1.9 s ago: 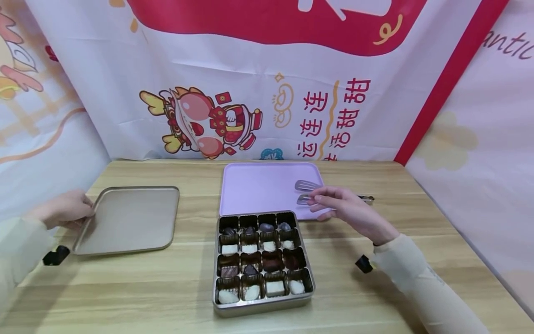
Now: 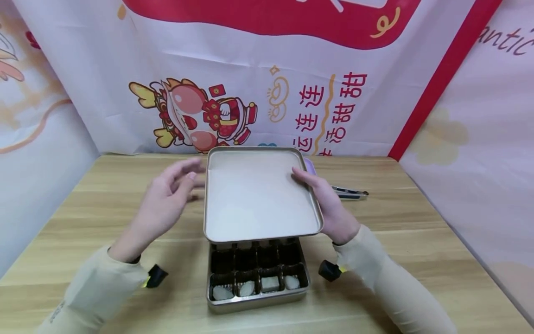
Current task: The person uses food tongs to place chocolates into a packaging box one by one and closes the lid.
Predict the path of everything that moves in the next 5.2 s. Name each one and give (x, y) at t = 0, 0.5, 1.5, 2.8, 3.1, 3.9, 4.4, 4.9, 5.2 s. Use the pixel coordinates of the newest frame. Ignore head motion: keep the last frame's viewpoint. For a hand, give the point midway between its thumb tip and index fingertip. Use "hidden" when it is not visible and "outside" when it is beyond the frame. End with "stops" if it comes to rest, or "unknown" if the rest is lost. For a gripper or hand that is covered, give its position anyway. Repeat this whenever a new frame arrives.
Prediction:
square metal tin lid: (260, 193) (265, 192) (254, 176) (255, 241) (256, 244) (258, 246) stops
left hand: (203, 170) (225, 197) (213, 190) (219, 212) (220, 217) (221, 220) (222, 218) (218, 210) (219, 214)
right hand: (284, 168) (287, 169) (289, 177) (274, 201) (274, 206) (275, 209) (277, 213) stops

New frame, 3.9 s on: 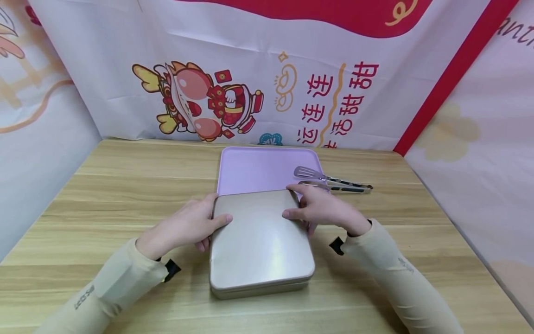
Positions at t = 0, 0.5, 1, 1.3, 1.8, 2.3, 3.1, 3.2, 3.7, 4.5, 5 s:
left hand: (224, 210) (226, 208) (222, 200) (223, 204) (227, 234) (238, 255) (239, 247) (233, 233) (227, 221) (219, 209) (224, 209)
right hand: (280, 201) (282, 205) (282, 206) (284, 206) (290, 214) (292, 223) (293, 230) (294, 231) (296, 237) (287, 216) (287, 216)

